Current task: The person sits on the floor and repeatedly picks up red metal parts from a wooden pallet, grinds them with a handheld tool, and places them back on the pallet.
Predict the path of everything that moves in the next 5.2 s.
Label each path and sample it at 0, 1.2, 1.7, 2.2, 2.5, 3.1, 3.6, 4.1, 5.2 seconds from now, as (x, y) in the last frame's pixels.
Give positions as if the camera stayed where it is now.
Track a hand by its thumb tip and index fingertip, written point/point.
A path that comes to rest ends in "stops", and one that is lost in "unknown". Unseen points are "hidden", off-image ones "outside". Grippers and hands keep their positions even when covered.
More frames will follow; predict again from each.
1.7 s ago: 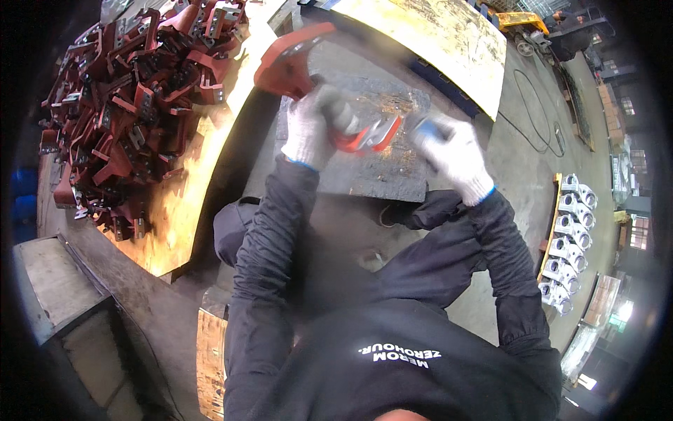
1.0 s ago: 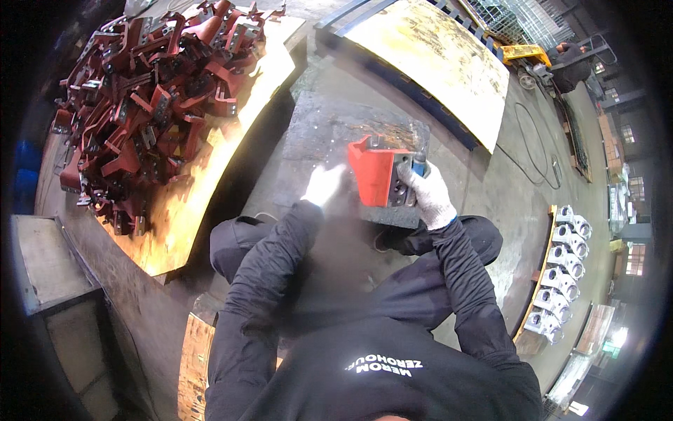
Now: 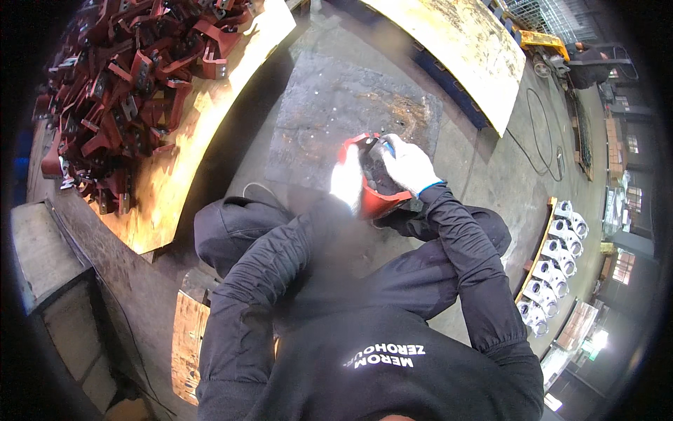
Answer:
red U-shaped metal bracket: (363, 181) (352, 182) (357, 162) (367, 149) (366, 151) (371, 165) (378, 166) (390, 179) (200, 315)
blue-handled deburring tool: (387, 148) (361, 159) (421, 147) (410, 117) (402, 116) (397, 127) (404, 133) (442, 162) hidden
left hand: (350, 146)/(367, 157) (350, 157)/(349, 174) (359, 127)/(372, 132) (358, 95)/(386, 98) (355, 93)/(387, 95) (362, 109)/(389, 116) (381, 130)/(388, 133) (405, 130)/(410, 139) (198, 301)/(188, 309)
right hand: (383, 149)/(388, 140) (359, 177)/(358, 168) (411, 140)/(415, 140) (405, 119)/(402, 113) (396, 118)/(391, 114) (389, 133)/(396, 133) (388, 139)/(396, 137) (441, 136)/(435, 151) (454, 120)/(461, 107)

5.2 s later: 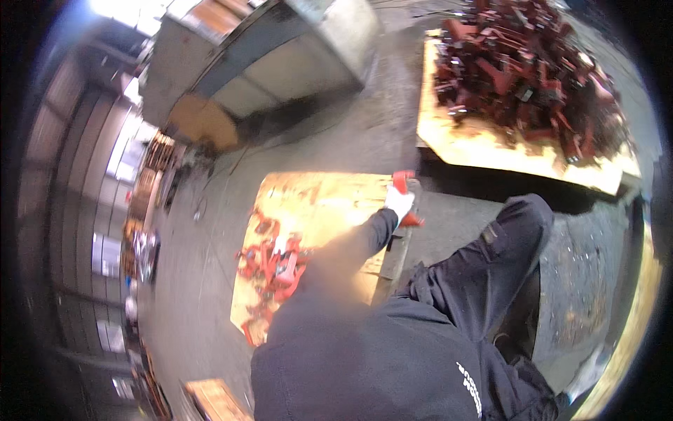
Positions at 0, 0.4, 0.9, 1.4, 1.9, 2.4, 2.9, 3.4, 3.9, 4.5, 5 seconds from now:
red U-shaped metal bracket: (403, 197) (288, 257) (270, 252) hidden hidden hidden hidden hidden hidden hidden hidden
blue-handled deburring tool: hidden hidden (594, 345) (586, 351) (586, 352) (589, 345) (591, 317) (580, 325) (579, 311) (581, 312) (568, 312)
red U-shaped metal bracket: hidden hidden hidden hidden hidden (533, 121) (585, 201) (560, 294) (555, 298) stops
left hand: (415, 193)/(400, 184) (299, 261)/(295, 258) (340, 209)/(330, 203) (515, 164)/(512, 151) (532, 141)/(530, 125) (543, 136)/(536, 130) (585, 220)/(588, 211) (572, 290)/(568, 302) (568, 294)/(561, 302) (568, 295)/(561, 304) (566, 297)/(552, 308)
right hand: (603, 347)/(609, 350) (604, 333)/(610, 336) (592, 335)/(597, 335) (584, 344)/(588, 349) (585, 345)/(588, 348) (587, 335)/(591, 339) (589, 315)/(594, 314) (577, 322)/(582, 322) (576, 311)/(581, 312) (578, 312)/(584, 311) (567, 311)/(567, 318)

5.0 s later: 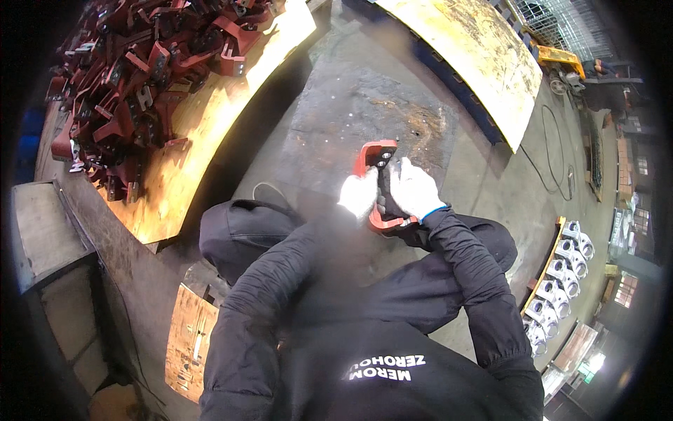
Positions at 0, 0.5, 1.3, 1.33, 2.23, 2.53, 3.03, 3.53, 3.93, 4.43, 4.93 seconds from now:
blue-handled deburring tool: (394, 166) (408, 167) (400, 160) (400, 159) (379, 162) (383, 147) (391, 161) (396, 152) (379, 168) (402, 163) (405, 166)
red U-shaped metal bracket: (371, 186) (368, 186) (367, 165) (370, 166) (367, 172) (365, 171) (366, 169) (367, 167) (361, 172) (367, 173) (360, 161)
left hand: (375, 168)/(378, 189) (369, 170)/(362, 184) (368, 153)/(375, 156) (371, 153)/(378, 155) (374, 158)/(372, 172) (365, 153)/(369, 167) (370, 152)/(375, 162) (367, 152)/(377, 154) (365, 153)/(375, 166) (371, 156)/(378, 170) (363, 143)/(375, 145)
right hand: (393, 170)/(402, 167) (399, 162)/(409, 172) (398, 167)/(401, 150) (398, 164)/(400, 148) (374, 164)/(378, 171) (382, 150)/(390, 165) (386, 160)/(391, 162) (394, 161)/(403, 154) (372, 175)/(378, 178) (398, 163)/(400, 171) (401, 171)/(407, 163)

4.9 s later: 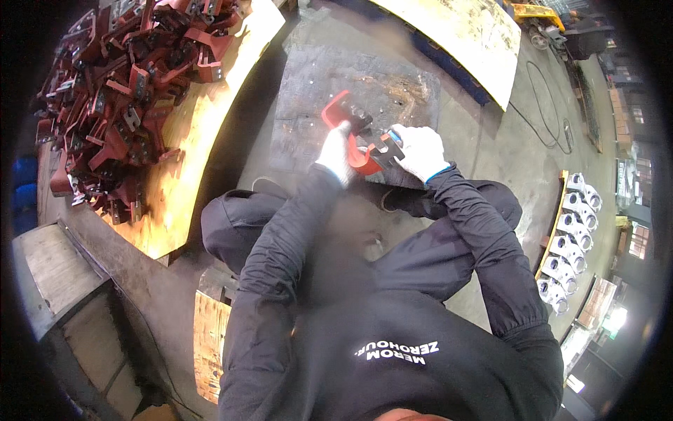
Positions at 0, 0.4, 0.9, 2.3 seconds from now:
blue-handled deburring tool: (394, 137) (386, 122) (374, 134) (407, 106)
red U-shaped metal bracket: (349, 139) (354, 140) (355, 143) (316, 78)
left hand: (348, 121)/(361, 121) (348, 123)/(360, 122) (351, 125)/(364, 133) (316, 59)/(319, 62)
right hand: (391, 143)/(396, 134) (387, 132)/(393, 123) (368, 143)/(378, 149) (394, 111)/(397, 84)

